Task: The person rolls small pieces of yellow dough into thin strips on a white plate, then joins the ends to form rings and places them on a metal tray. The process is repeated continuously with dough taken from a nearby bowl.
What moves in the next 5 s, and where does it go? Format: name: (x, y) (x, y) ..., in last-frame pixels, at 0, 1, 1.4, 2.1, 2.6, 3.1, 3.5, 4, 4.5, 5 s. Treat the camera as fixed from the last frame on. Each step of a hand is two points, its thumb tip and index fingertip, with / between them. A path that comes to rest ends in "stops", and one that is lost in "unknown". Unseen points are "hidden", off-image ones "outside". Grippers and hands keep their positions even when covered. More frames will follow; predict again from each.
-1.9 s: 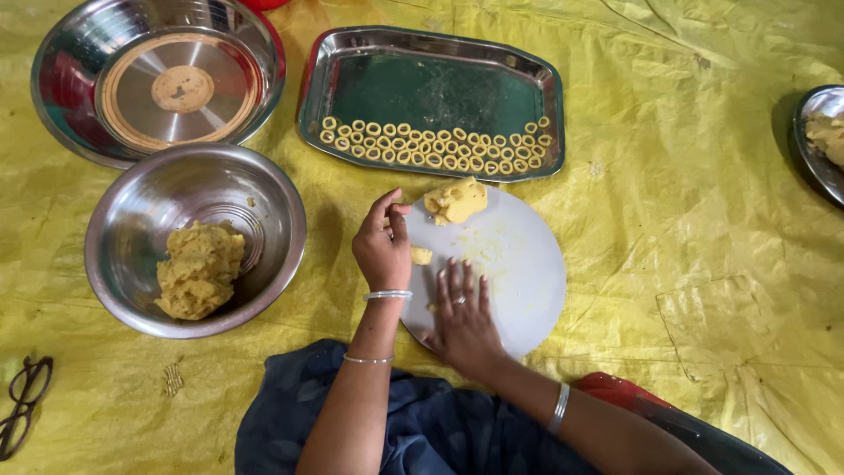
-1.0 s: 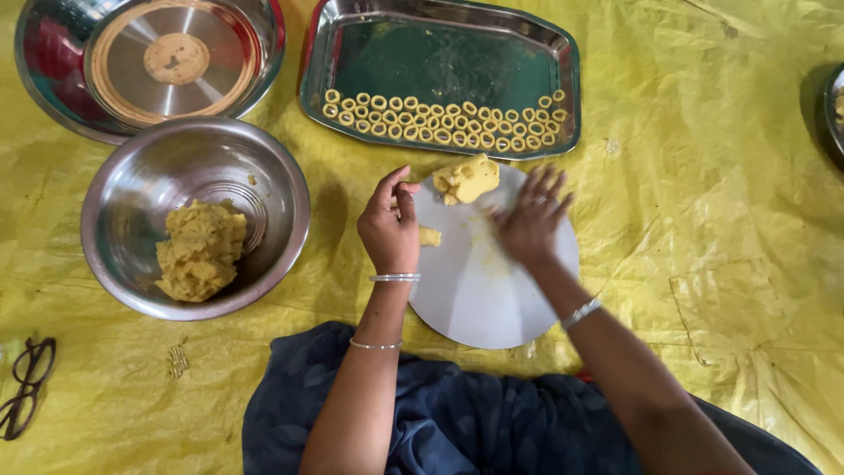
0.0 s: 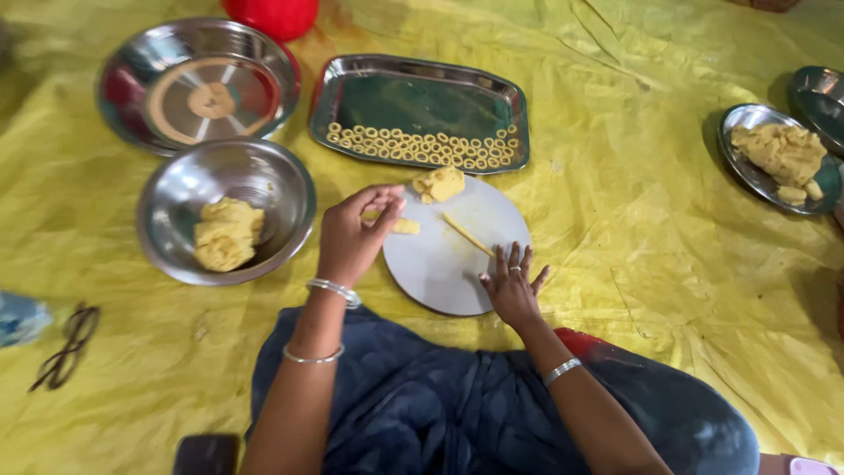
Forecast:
long yellow dough strip: (470, 236) (465, 227) (475, 216) (459, 221) (461, 257) (462, 260) (451, 255) (430, 262) (445, 238) (443, 241)
left hand: (401, 202)/(398, 188) (447, 245)/(449, 224) (422, 227)/(416, 201) (404, 230)/(398, 209) (427, 243)/(441, 227) (422, 255)/(423, 254) (417, 245)/(417, 245) (414, 225)/(422, 210) (415, 241)/(420, 233) (427, 254)/(415, 245)
right hand: (482, 277)/(502, 248) (455, 260)/(495, 235) (481, 208)/(518, 185) (458, 231)/(488, 196) (480, 274)/(482, 255) (499, 227)/(503, 216) (473, 232)/(503, 203) (429, 265)/(463, 219) (449, 207)/(486, 175) (451, 207)/(488, 179)

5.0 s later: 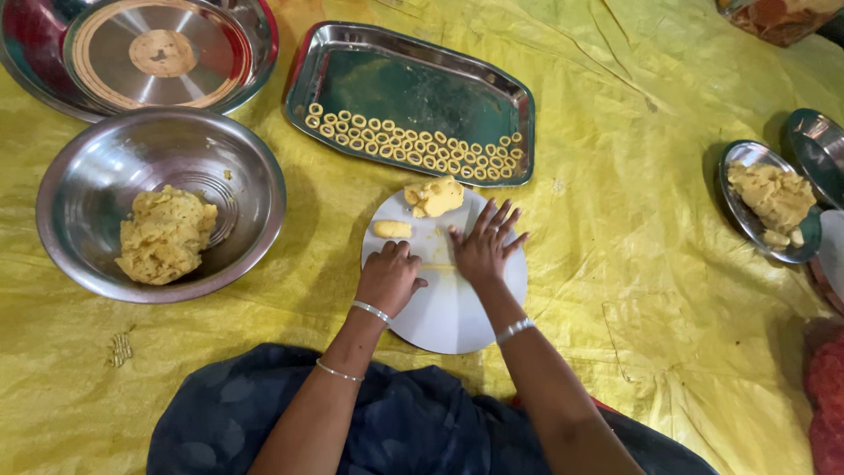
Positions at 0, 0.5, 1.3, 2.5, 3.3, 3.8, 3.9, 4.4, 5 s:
long yellow dough strip: (440, 267) (433, 273) (455, 280) (431, 278) (431, 275) (428, 282) (433, 281) (408, 261) (408, 261)
yellow dough ring piece: hidden hidden hidden (482, 261) (478, 274) (475, 284) (473, 279) (465, 275) (452, 276)
left hand: (423, 283)/(411, 271) (403, 272)/(406, 269) (401, 272)/(402, 271) (400, 269)/(402, 270) (398, 261)/(400, 259) (404, 259)/(407, 251) (412, 258)/(416, 251) (453, 277)/(461, 282) (445, 270)/(442, 261)
right hand: (452, 228)/(496, 201) (435, 290)/(474, 245) (502, 239)/(536, 224) (481, 197)/(520, 176) (474, 209)/(510, 185) (504, 277)/(505, 259) (488, 285)/(489, 270) (476, 276)/(479, 265) (468, 280)/(462, 264)

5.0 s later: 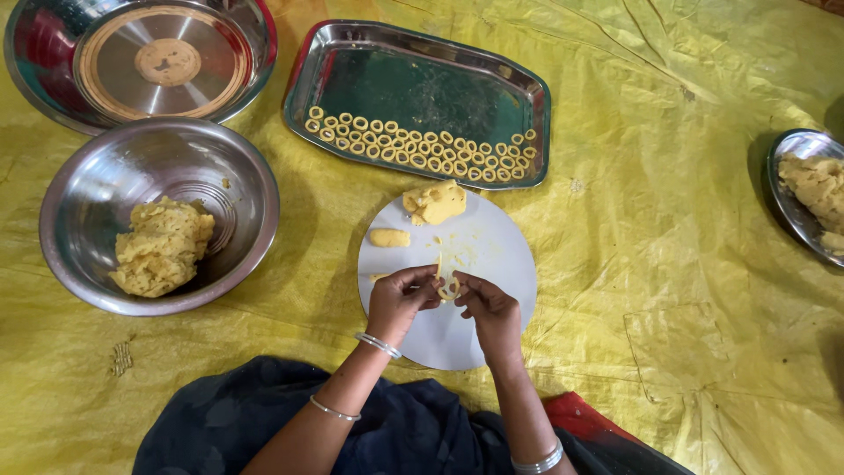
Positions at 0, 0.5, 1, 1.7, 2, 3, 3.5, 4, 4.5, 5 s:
yellow dough ring piece: (448, 288) (444, 293) (442, 294) (439, 301) (443, 317) (446, 316) (444, 309) (440, 307) (511, 161) (497, 134)
left hand: (438, 282)/(438, 271) (438, 284)/(435, 259) (437, 290)/(434, 257) (439, 296)/(436, 262) (436, 307)/(435, 275) (443, 323)/(444, 285) (444, 297)/(444, 276) (430, 275)/(432, 269) (393, 249)/(392, 232) (398, 250)/(403, 236)
right hand: (464, 292)/(459, 274) (451, 293)/(451, 286) (449, 293)/(449, 284) (446, 300)/(448, 292) (470, 295)/(463, 277) (485, 281)/(484, 266) (478, 281)/(477, 269) (445, 308)/(439, 296) (508, 163)/(514, 154) (505, 130)/(506, 127)

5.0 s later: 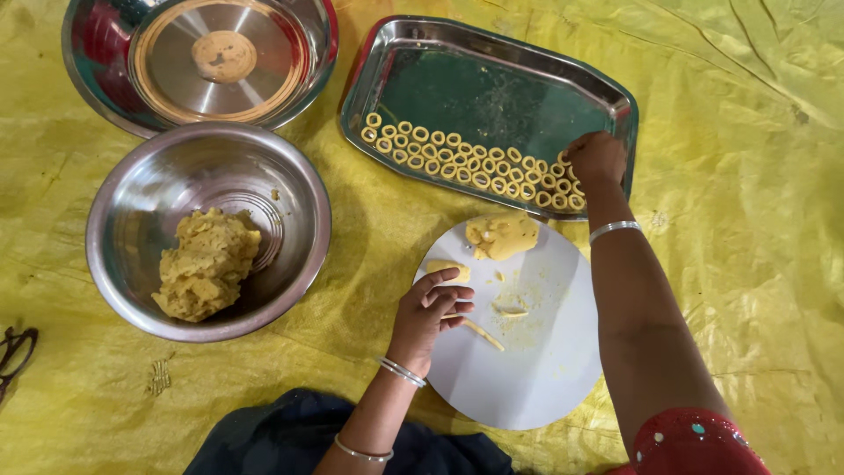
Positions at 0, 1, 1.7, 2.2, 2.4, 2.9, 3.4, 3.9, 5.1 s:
yellow dough ring piece: (564, 157) (563, 194) stops
short yellow dough strip: (510, 311) (510, 311) (511, 321) (513, 324) (526, 340) (532, 333) (538, 326) (545, 318) (514, 335)
left hand: (453, 293)/(457, 275) (448, 298)/(461, 289) (451, 299)/(461, 292) (453, 298)/(464, 292) (454, 300)/(464, 292) (451, 302)/(462, 293) (453, 301)/(464, 294) (461, 306)/(468, 300) (457, 328)/(469, 318)
right hand: (572, 151)/(573, 148) (516, 294)/(519, 292) (526, 322)/(525, 313) (516, 329)/(515, 322) (545, 344)/(544, 333) (537, 277)/(591, 255) (526, 270)/(577, 246) (534, 327)/(532, 313) (511, 339)/(513, 327)

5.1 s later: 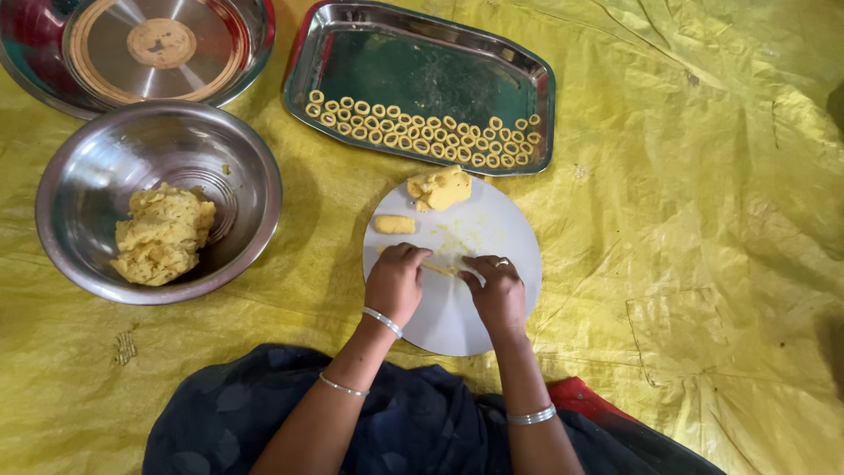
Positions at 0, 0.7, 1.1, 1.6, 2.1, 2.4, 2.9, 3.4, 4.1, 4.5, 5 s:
long yellow dough strip: (437, 268) (440, 267) (439, 267) (443, 277) (432, 274) (437, 277) (445, 283) (432, 269) (429, 271) (444, 271) (451, 276)
left hand: (416, 265)/(426, 254) (416, 271)/(424, 259) (418, 269)/(425, 255) (429, 276)/(432, 266) (415, 250)/(426, 229) (398, 238)/(407, 220) (412, 268)/(416, 262) (402, 273)/(406, 265) (409, 265)/(404, 259) (418, 280)/(409, 274) (403, 269)/(406, 267)
right hand: (465, 272)/(466, 261) (467, 273)/(458, 264) (456, 273)/(454, 266) (449, 276)/(450, 273) (442, 238)/(489, 202) (408, 270)/(449, 226) (486, 230)/(530, 217) (452, 231)/(509, 208) (444, 246)/(495, 216) (469, 215)/(518, 195) (488, 247)/(526, 218)

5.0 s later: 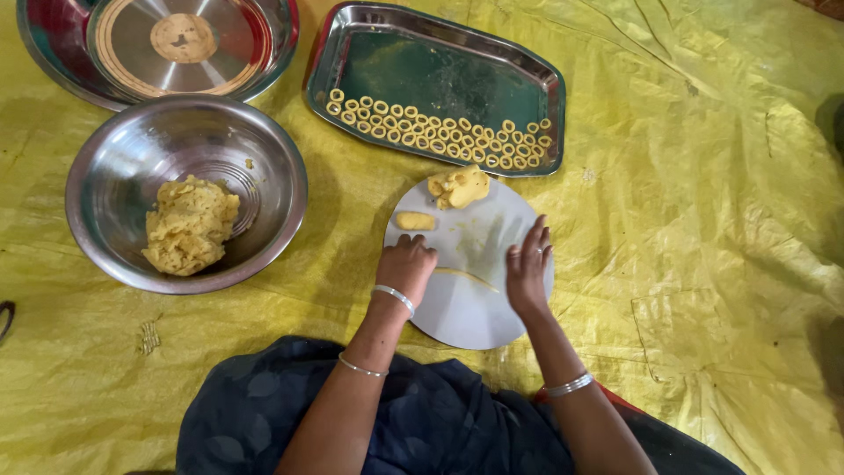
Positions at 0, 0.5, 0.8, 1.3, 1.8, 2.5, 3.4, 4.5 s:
long yellow dough strip: (467, 274) (450, 246) (461, 263) (457, 261) (465, 266) (459, 262) stops
left hand: (419, 267)/(422, 265) (419, 261)/(423, 253) (424, 258)/(426, 251) (418, 259)/(419, 254) (430, 251)/(442, 221) (442, 253)/(453, 228) (446, 256)/(459, 232) (447, 259)/(463, 236)
right hand: (503, 246)/(538, 219) (465, 238)/(506, 198) (467, 305)/(501, 260) (445, 334)/(476, 286) (448, 321)/(487, 282) (475, 299)/(514, 265) (428, 335)/(476, 292) (447, 299)/(487, 255)

